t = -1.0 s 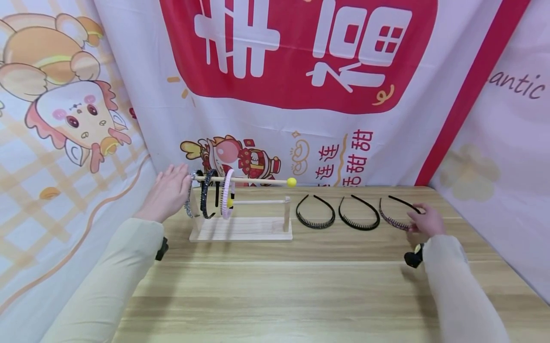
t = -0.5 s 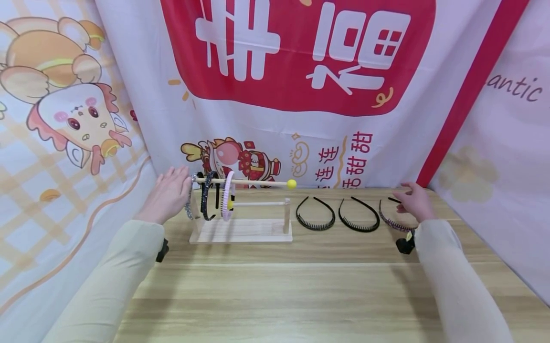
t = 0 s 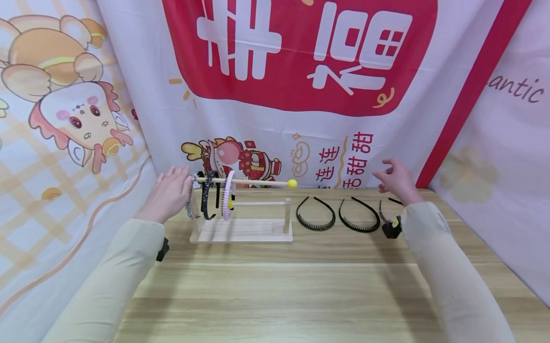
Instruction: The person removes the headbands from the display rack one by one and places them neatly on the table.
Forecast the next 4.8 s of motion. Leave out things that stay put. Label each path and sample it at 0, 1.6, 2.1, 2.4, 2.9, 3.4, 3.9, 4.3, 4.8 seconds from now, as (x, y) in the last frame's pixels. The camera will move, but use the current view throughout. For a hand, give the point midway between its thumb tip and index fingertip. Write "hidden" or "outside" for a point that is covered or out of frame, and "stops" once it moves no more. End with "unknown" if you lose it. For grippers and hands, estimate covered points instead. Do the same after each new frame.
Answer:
right hand: (373, 166) (286, 139) (257, 144) (236, 156) (223, 176) (218, 183) (220, 181) (223, 177) (229, 173)

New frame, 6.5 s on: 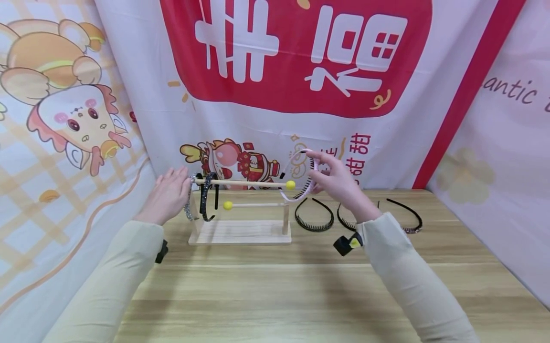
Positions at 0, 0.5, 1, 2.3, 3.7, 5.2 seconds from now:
pink toothed headband: (301, 178) (319, 186) (327, 208) (339, 243) (325, 262) (320, 265)
right hand: (303, 163) (322, 173) (332, 197) (339, 242) (330, 282) (316, 200)

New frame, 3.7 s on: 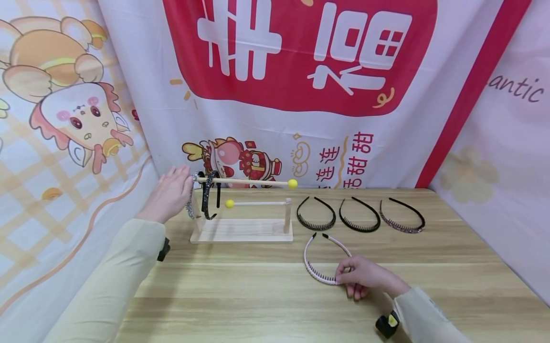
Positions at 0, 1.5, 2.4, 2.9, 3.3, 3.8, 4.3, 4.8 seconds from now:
right hand: (332, 281) (319, 199) (279, 162) (242, 162) (219, 170) (208, 175) (198, 181) (204, 181)

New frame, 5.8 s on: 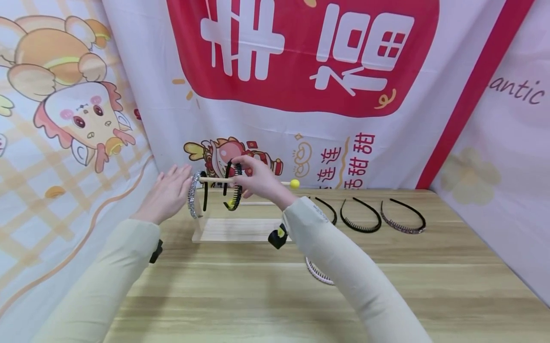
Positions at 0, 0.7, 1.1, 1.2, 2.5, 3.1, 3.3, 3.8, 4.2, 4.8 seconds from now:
black headband with sparkly studs: (235, 187) (256, 178) (282, 173) (283, 173) (360, 191) (378, 214) (383, 221) (388, 237) (389, 253) (385, 260)
right hand: (228, 170) (256, 161) (283, 158) (285, 158) (365, 177) (385, 204) (389, 210) (395, 228) (400, 258) (389, 274)

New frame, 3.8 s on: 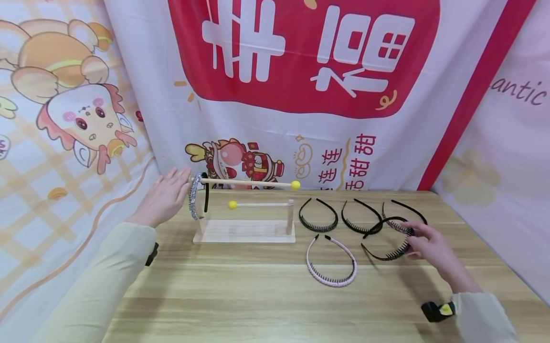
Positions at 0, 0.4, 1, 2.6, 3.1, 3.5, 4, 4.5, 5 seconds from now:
black headband with sparkly studs: (389, 239) (391, 255) (386, 262) (379, 263) stops
right hand: (396, 230) (401, 260) (391, 276) (344, 206) (308, 173) (277, 158) (235, 159) (207, 170) (195, 180)

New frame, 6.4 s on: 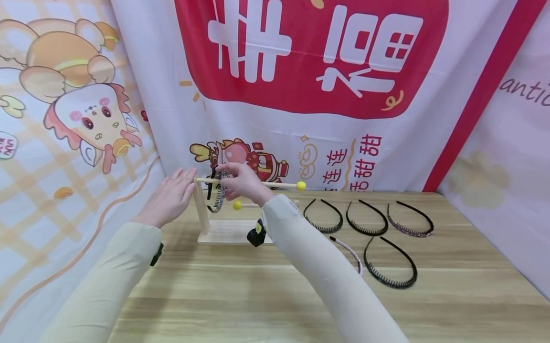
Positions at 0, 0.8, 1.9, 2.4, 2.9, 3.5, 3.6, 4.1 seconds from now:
silver rhinestone headband: (217, 190) (240, 180) (295, 177) (324, 175) (364, 175) (419, 190) (424, 194) (442, 225)
right hand: (214, 176) (240, 166) (300, 162) (331, 162) (374, 163) (430, 180) (437, 185) (456, 217)

